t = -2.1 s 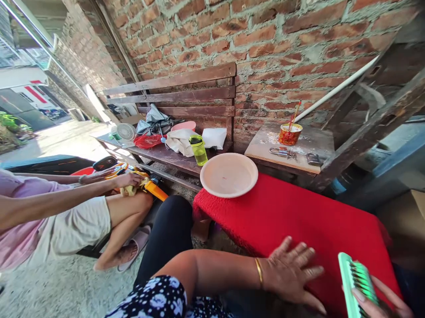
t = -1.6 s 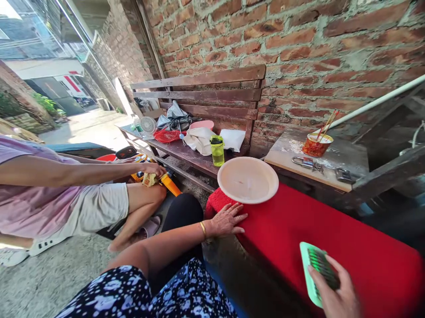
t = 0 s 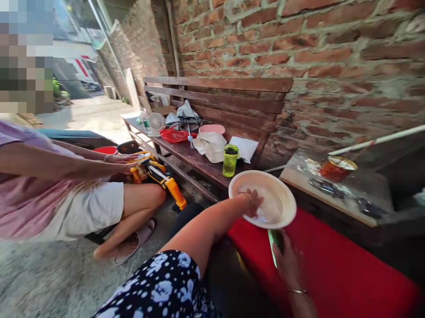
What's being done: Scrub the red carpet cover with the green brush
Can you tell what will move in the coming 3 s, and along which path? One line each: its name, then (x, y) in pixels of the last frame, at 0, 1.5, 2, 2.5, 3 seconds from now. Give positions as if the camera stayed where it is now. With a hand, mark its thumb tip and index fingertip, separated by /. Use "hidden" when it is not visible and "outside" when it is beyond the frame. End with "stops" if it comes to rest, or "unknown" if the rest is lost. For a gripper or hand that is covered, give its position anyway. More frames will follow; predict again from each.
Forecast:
green scrub brush: hidden (368, 273) (296, 219) outside (414, 314)

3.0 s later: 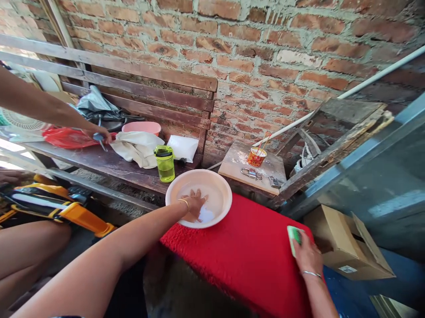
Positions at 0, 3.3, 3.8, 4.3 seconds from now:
green scrub brush: (294, 239) hidden (233, 259) (235, 260)
left hand: (198, 224)/(208, 195) (203, 220)/(211, 195) (200, 220)/(210, 195) (206, 219)/(212, 195)

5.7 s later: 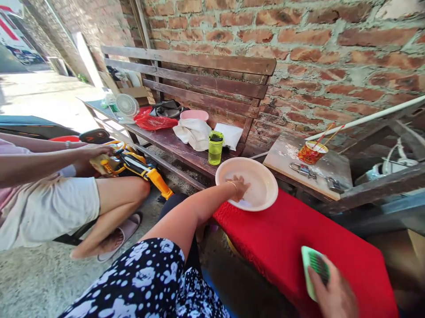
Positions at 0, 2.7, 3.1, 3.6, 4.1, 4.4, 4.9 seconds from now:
green scrub brush: hidden hidden (281, 238) (288, 235) (266, 239) (340, 295) (246, 226)
left hand: (239, 205)/(251, 184) (234, 195)/(234, 192) (235, 210)/(238, 205) (230, 203)/(234, 206) (239, 209)/(241, 207) stops

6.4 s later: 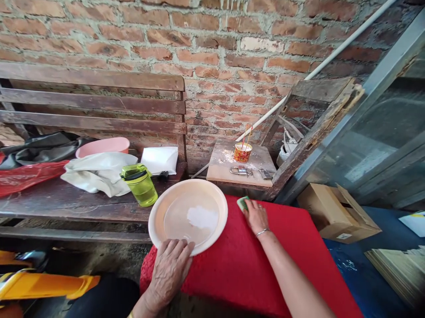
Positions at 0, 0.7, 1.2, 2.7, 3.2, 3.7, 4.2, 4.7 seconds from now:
green scrub brush: (244, 204) (226, 238) (307, 253) (329, 271) (257, 277) (323, 282) (290, 255) (229, 254)
right hand: (246, 209)/(245, 201) (232, 240)/(230, 228) (303, 247)/(303, 236) (321, 271)/(331, 265) (264, 287)/(264, 269) (314, 279)/(322, 271) (288, 261)/(293, 249) (235, 258)/(234, 243)

